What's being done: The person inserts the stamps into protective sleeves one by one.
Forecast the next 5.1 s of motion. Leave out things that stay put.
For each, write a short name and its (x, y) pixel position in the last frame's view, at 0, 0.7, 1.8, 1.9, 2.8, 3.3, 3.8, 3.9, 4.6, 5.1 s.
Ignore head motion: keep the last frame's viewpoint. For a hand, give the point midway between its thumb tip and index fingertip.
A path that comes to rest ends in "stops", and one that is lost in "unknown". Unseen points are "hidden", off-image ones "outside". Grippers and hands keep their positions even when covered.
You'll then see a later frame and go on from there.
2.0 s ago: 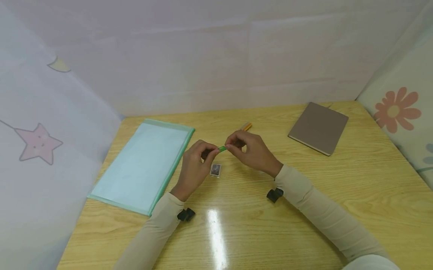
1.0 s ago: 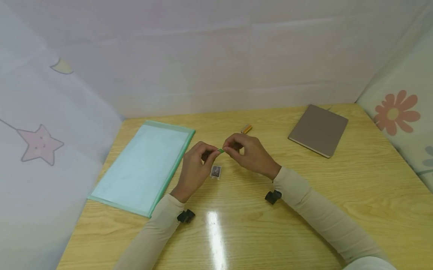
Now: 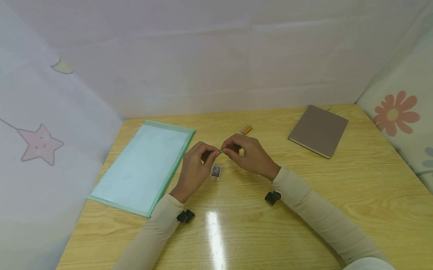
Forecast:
green stamp: (221, 151) hidden (227, 161) (229, 164) (232, 167) stops
left hand: (213, 153) (215, 155) (215, 165) (215, 167) (216, 170) (216, 171) (219, 171) (220, 171) (227, 171) (225, 171)
right hand: (218, 151) (218, 153) (222, 156) (223, 158) (241, 161) (252, 170) (252, 168) (252, 168) (237, 166) (238, 163)

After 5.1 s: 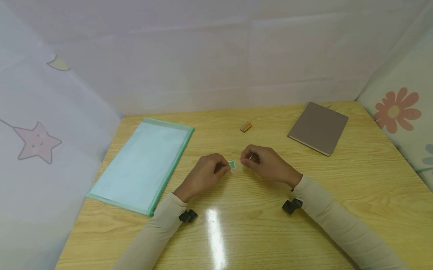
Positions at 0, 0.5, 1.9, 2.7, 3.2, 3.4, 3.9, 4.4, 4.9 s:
pale orange stamp: hidden (258, 153) (255, 146) (237, 159) (235, 159) (233, 160) (235, 150) (233, 150) (231, 150)
left hand: (224, 169) (222, 169) (220, 165) (220, 163) stops
right hand: (237, 161) (252, 151) (241, 151) (231, 155) (229, 158) (228, 158) (232, 149) stops

